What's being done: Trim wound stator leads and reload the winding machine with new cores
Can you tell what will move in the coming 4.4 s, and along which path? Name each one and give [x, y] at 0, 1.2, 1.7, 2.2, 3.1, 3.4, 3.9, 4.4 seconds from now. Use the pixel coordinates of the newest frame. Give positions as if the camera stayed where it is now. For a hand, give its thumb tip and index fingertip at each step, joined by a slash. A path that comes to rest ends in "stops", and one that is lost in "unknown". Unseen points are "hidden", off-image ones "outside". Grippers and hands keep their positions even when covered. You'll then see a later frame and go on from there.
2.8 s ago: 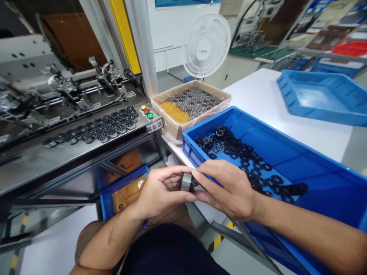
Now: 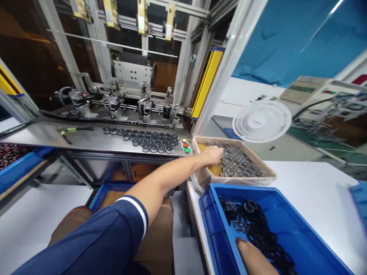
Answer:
silver stator core: hidden [212, 245] [210, 252] [205, 245] [194, 223] [184, 236] [198, 231] [202, 242]
black plastic end cap: hidden [218, 257] [217, 262] [210, 255] [193, 229] [193, 228] [192, 227] [197, 238]
left hand: [224, 161]/[224, 155] [200, 269]/[211, 242] outside/[223, 242] outside/[216, 237] [199, 233]/[204, 222] [192, 254]/[206, 230] [202, 255]/[212, 222] [208, 274]/[216, 235]

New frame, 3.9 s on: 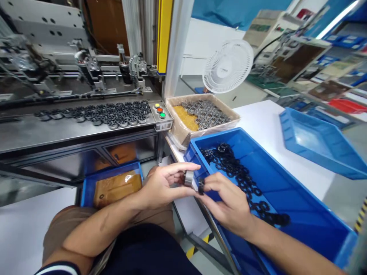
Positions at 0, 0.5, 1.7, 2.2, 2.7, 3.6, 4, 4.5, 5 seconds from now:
silver stator core: [189, 179] [194, 185] [164, 166] [66, 119] hidden hidden hidden hidden hidden
black plastic end cap: [183, 178] [189, 184] hidden hidden hidden hidden hidden hidden hidden
silver stator core: hidden hidden hidden hidden hidden hidden [175, 152] [195, 196] [195, 191]
black plastic end cap: hidden hidden hidden hidden hidden hidden [215, 161] [202, 200] [201, 194]
left hand: [196, 194]/[200, 167] [203, 205]/[204, 176] [163, 171]/[169, 157] [77, 120]/[73, 113] [149, 103]/[149, 93] unknown
right hand: [198, 191]/[202, 194] [205, 193]/[205, 185] [201, 190]/[200, 176] unknown

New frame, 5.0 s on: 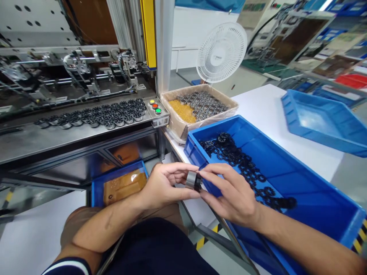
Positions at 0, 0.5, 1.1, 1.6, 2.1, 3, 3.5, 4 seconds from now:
silver stator core: [192, 180] [192, 183] [175, 153] [176, 165] [188, 177] [192, 182] [57, 131] hidden
black plastic end cap: [198, 182] [197, 185] [177, 157] [171, 165] [182, 175] [187, 181] hidden hidden
black plastic end cap: hidden hidden [219, 151] [213, 157] [195, 180] [197, 184] hidden hidden
left hand: [199, 201]/[200, 171] [199, 205]/[200, 174] [177, 159]/[180, 149] [182, 173]/[183, 154] [195, 196]/[196, 164] [202, 204]/[204, 174] [72, 130]/[69, 127] [76, 114]/[75, 105]
right hand: [202, 187]/[199, 175] [200, 191]/[198, 180] [220, 150]/[221, 148] [208, 155]/[211, 157] [201, 178]/[197, 174] [202, 188]/[196, 181] [201, 177]/[193, 163] [220, 160]/[216, 155]

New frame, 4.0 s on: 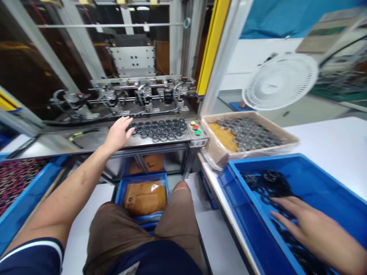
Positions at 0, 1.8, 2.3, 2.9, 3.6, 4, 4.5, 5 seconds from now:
silver stator core: hidden hidden hidden hidden [233, 209] [241, 224] [245, 229] [242, 222]
black plastic end cap: hidden hidden hidden hidden [255, 225] [252, 232] [252, 236] [248, 230]
left hand: [136, 127]/[136, 120] [236, 150]/[235, 146] [240, 146]/[237, 144] [242, 140]/[240, 136] [240, 235]/[242, 200] [249, 256]/[251, 217] [249, 259]/[254, 220] [247, 242]/[258, 214]
right hand: [268, 209]/[261, 199] [262, 213]/[253, 210] [259, 214]/[250, 212] [260, 209]/[256, 206] [257, 230]/[262, 214] [255, 238]/[258, 225] [254, 251]/[259, 235] [249, 243]/[256, 227]

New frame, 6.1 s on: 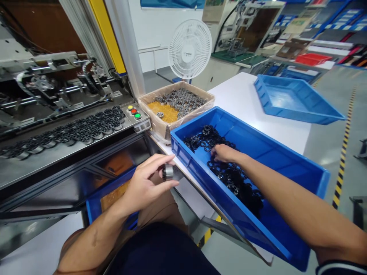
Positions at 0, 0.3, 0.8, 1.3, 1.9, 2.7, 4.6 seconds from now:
silver stator core: [169, 173] [166, 172] [179, 177] [177, 177] [177, 181] [178, 185] hidden
black plastic end cap: [163, 173] [161, 173] [174, 177] [172, 177] [172, 181] [173, 185] hidden
black plastic end cap: hidden [201, 145] [184, 178] [182, 178] [183, 183] [184, 186] hidden
left hand: [177, 182]/[178, 159] [174, 183]/[174, 160] [188, 195]/[185, 166] [187, 195]/[185, 166] [188, 202]/[186, 170] [188, 206]/[186, 173] [37, 156]/[24, 140]
right hand: [210, 157]/[212, 156] [204, 149]/[204, 149] [190, 175]/[181, 169] [188, 181]/[180, 172] [192, 187]/[183, 182] [188, 195]/[186, 182] unknown

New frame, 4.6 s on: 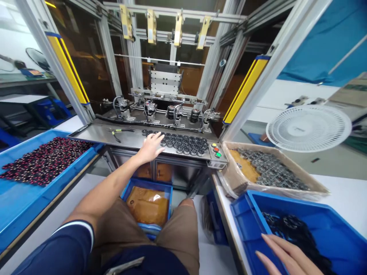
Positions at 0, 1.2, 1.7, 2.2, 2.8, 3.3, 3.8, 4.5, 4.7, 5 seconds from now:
green and black wire cutters: [116, 133] [116, 133] [116, 133] [121, 116] [108, 88] [115, 94] [116, 96] [103, 77] [127, 79] [141, 98]

